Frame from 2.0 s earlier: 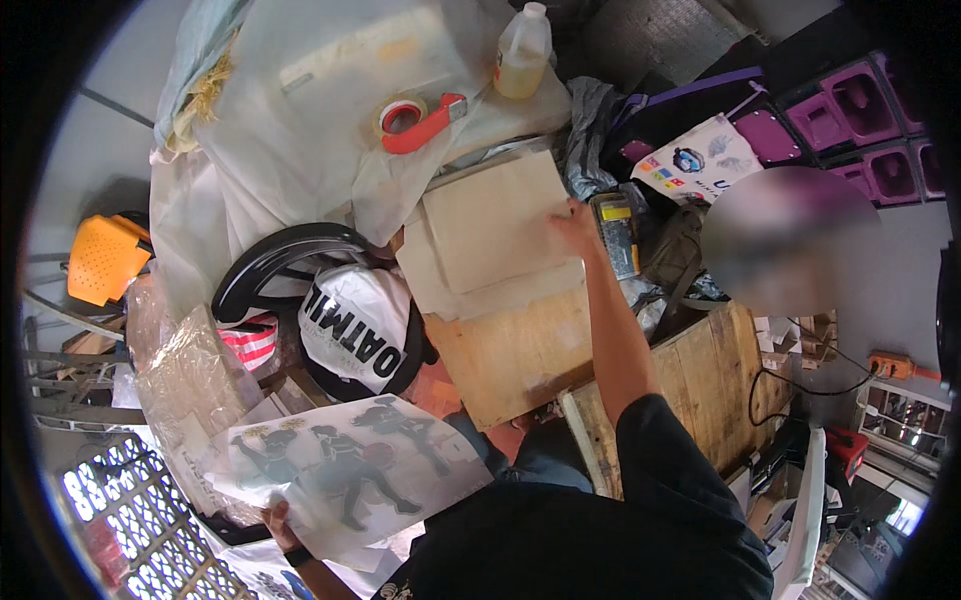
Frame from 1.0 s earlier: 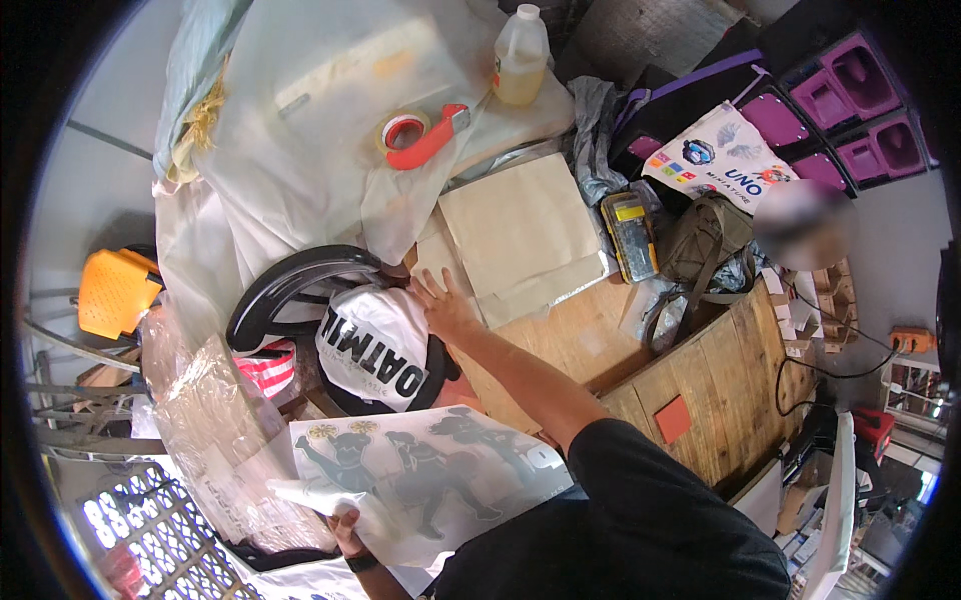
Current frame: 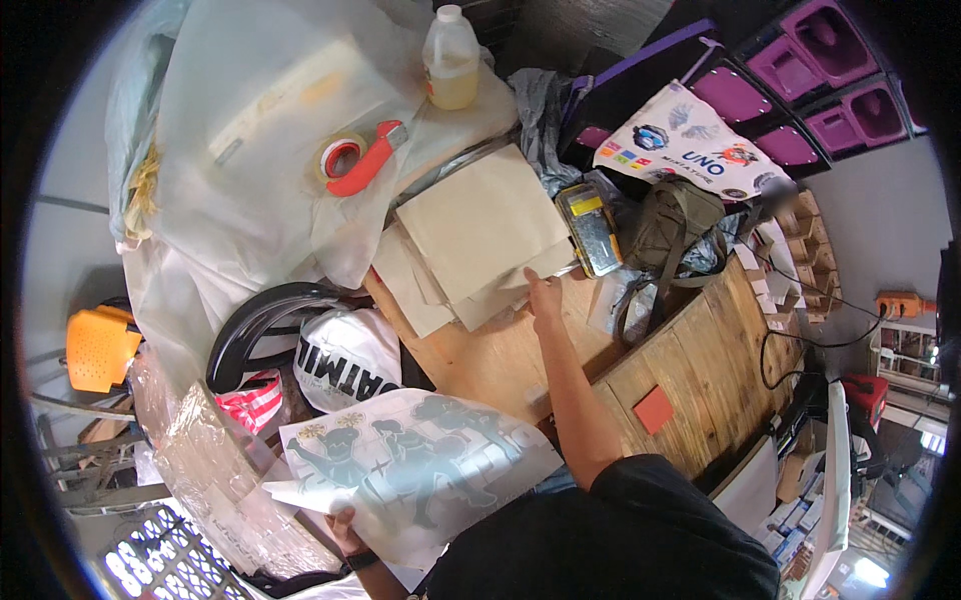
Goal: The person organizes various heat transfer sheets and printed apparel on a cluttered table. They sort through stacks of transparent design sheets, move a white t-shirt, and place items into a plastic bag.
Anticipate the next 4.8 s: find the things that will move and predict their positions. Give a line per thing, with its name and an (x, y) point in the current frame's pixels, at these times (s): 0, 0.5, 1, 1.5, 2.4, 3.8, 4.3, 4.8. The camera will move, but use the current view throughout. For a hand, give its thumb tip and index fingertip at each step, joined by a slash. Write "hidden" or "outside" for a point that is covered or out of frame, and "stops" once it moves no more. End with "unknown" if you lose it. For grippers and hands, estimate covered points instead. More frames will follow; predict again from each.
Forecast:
stack of printed transfer sheets: (413, 468) (410, 458) (417, 442) (554, 227) (505, 245) (663, 352) (491, 321) (535, 341)
transfer sheet with megaphone figures: hidden hidden hidden hidden (548, 358) (567, 451) (575, 382) (585, 395)
left hand: (349, 513)/(337, 487) (340, 495)/(333, 479) (388, 482)/(364, 449) (375, 325)/(360, 290) (485, 336)/(447, 290) (534, 320)/(535, 313) (491, 361)/(494, 347) (497, 372)/(506, 360)
right hand: (528, 269)/(530, 277) (519, 261)/(542, 252) (551, 249)/(573, 222) (665, 362)/(652, 353) (587, 348)/(587, 340) (624, 394)/(619, 384) (617, 389)/(612, 384) (612, 391)/(607, 384)

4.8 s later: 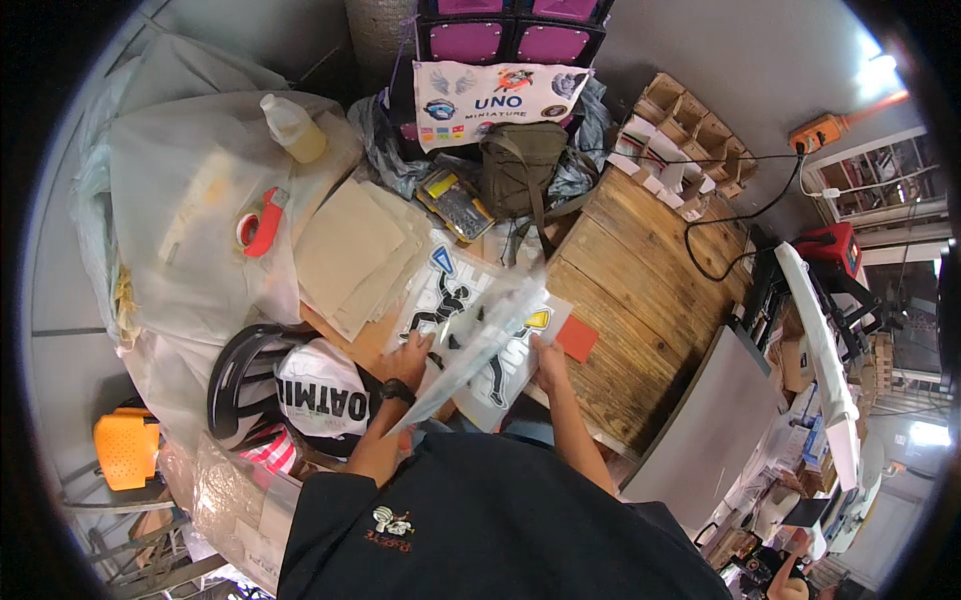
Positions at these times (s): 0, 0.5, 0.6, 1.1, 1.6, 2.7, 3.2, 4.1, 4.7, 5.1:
stack of printed transfer sheets: (447, 315) (458, 309) (450, 309) (440, 308) (416, 305) (401, 378) (396, 396) (412, 340) (508, 334) (517, 330)
transfer sheet with megaphone figures: (510, 348) (513, 345) (507, 345) (505, 343) (395, 389) (413, 317) (398, 293) hidden hidden hidden
left hand: (423, 351)/(428, 339) (413, 335)/(409, 316) (433, 335)/(422, 314) (453, 342)/(454, 335) (355, 357)/(359, 344) (345, 376)/(347, 364) (332, 350)/(341, 335) (397, 362)/(406, 320) (456, 311)/(451, 284) (468, 309)/(465, 291)
right hand: (534, 336)/(529, 332) (542, 338)/(535, 336) (539, 337)/(533, 336) (529, 342)/(526, 337) (429, 445)/(405, 447) (510, 322)/(483, 299) (434, 373)/(403, 353) (490, 351)/(481, 329) (571, 338)/(576, 330) (581, 343)/(590, 338)

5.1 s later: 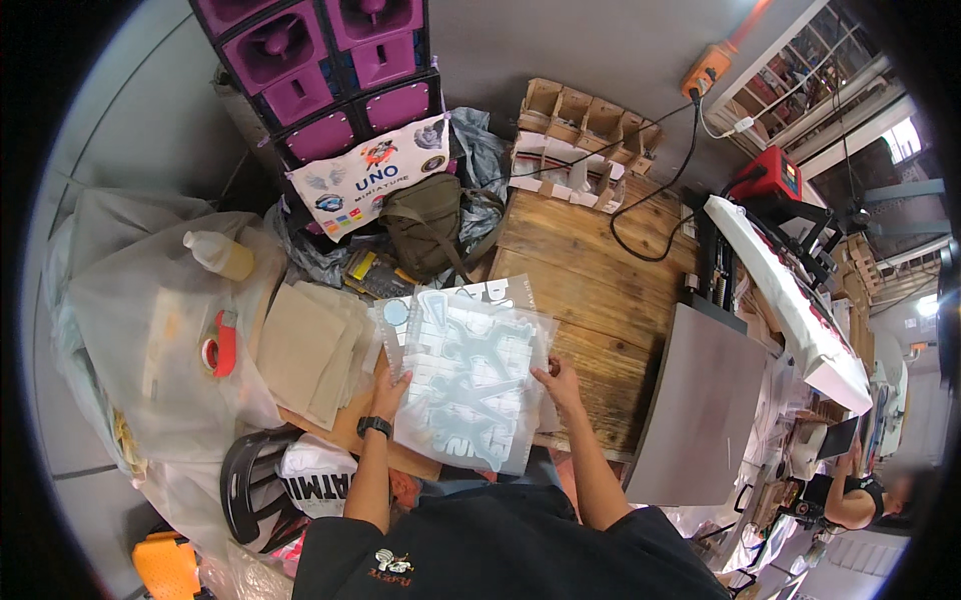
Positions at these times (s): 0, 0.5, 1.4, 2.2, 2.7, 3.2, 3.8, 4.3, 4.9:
stack of printed transfer sheets: (468, 378) (514, 311) (591, 291) (547, 274) (509, 334) (522, 363) stops
stack of beige paper sheets: (312, 349) (312, 349) (312, 349) (312, 349) (312, 349) (322, 334) stops
left hand: (415, 374)/(409, 357) (442, 335)/(439, 324) (515, 274)/(507, 245) (467, 310)/(465, 300) (388, 369)/(384, 365) (319, 372)/(312, 386) (301, 360)/(300, 359) (311, 359)/(301, 364) (311, 359)/(297, 365)
right hand: (535, 369)/(544, 360) (576, 342)/(579, 333) (623, 324)/(638, 302) (585, 334)/(591, 324) (577, 347)/(577, 349) (584, 377)/(587, 372) stops

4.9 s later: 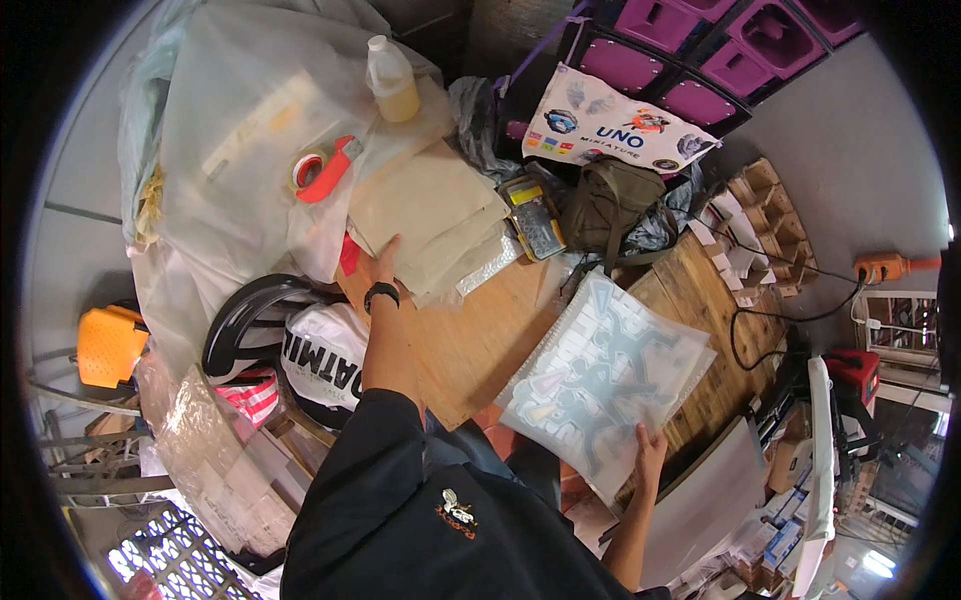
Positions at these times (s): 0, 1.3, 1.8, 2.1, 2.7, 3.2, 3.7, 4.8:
stack of printed transfer sheets: (605, 381) (610, 383) (483, 305) (440, 262) (498, 257) (639, 304) stops
stack of beige paper sheets: (426, 217) (410, 251) (296, 391) (300, 434) (372, 418) (584, 384) (580, 388) (575, 388)
left hand: (400, 240)/(378, 235) (382, 290)/(360, 278) (283, 445)/(287, 435) (288, 492)/(296, 479) (337, 472)/(340, 459) (541, 398)/(535, 371) (432, 256)/(424, 245) (417, 266)/(410, 253)
right hand: (641, 426)/(641, 422) (646, 425)/(648, 420) (556, 304)/(553, 295) (481, 231)/(480, 227) (569, 264)/(566, 256) (680, 378)/(698, 367) (605, 391)/(633, 380) (605, 393)/(632, 381)

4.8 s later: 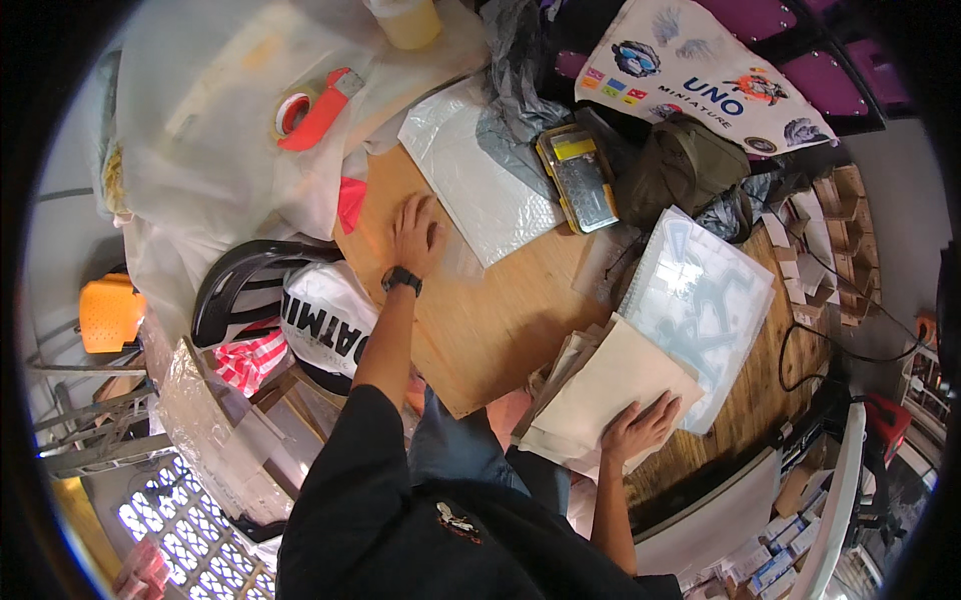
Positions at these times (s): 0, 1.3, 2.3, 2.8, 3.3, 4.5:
stack of printed transfer sheets: (697, 307) (697, 307) (697, 307) (697, 307) (697, 307) (647, 401)
stack of beige paper sheets: (608, 397) (611, 397) (618, 395) (613, 401) (634, 421) (693, 325)
left hand: (436, 225)/(428, 209) (412, 239)/(403, 218) (532, 314)/(530, 309) (538, 356)/(535, 348) (577, 397)/(573, 364) (664, 284)/(628, 273)
right hand: (640, 403)/(672, 393) (642, 402)/(673, 393) (637, 402)/(670, 392) (645, 426)/(670, 420) (636, 462)/(650, 444) (721, 345)/(735, 341)

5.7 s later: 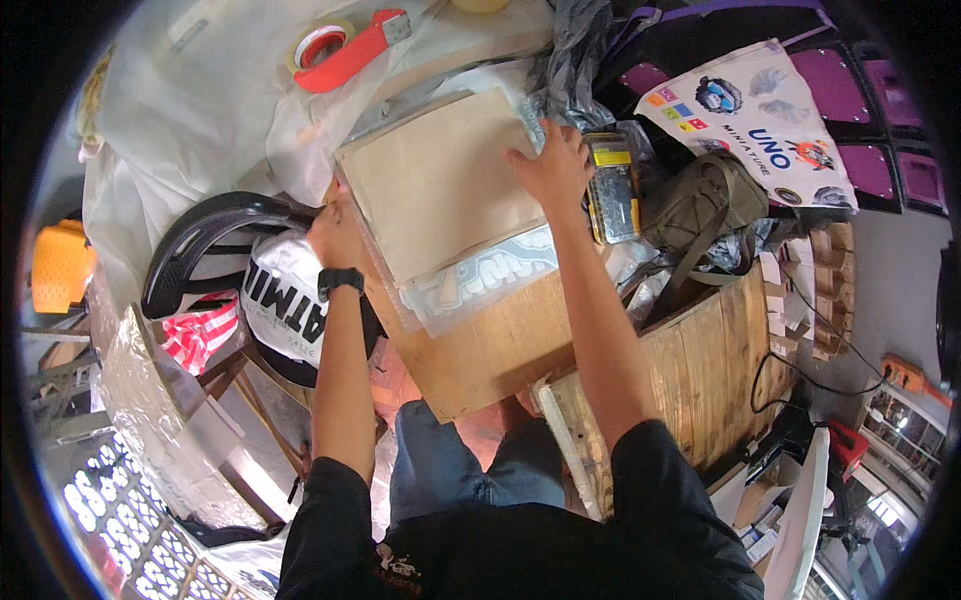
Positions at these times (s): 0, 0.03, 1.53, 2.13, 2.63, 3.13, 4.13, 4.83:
stack of beige paper sheets: (443, 184) (441, 182) (504, 263) stops
left hand: (346, 191)/(337, 197) (335, 195)/(333, 202) (644, 591)/(655, 586) outside (552, 496)/(561, 492) (567, 444)/(573, 440) (639, 571)/(650, 565) (660, 539)/(661, 527)
right hand: (509, 160)/(545, 135) (511, 161)/(547, 136) outside outside (557, 569)/(573, 573) (550, 560)/(558, 560) (604, 596)/(608, 594) (658, 564)/(663, 569)

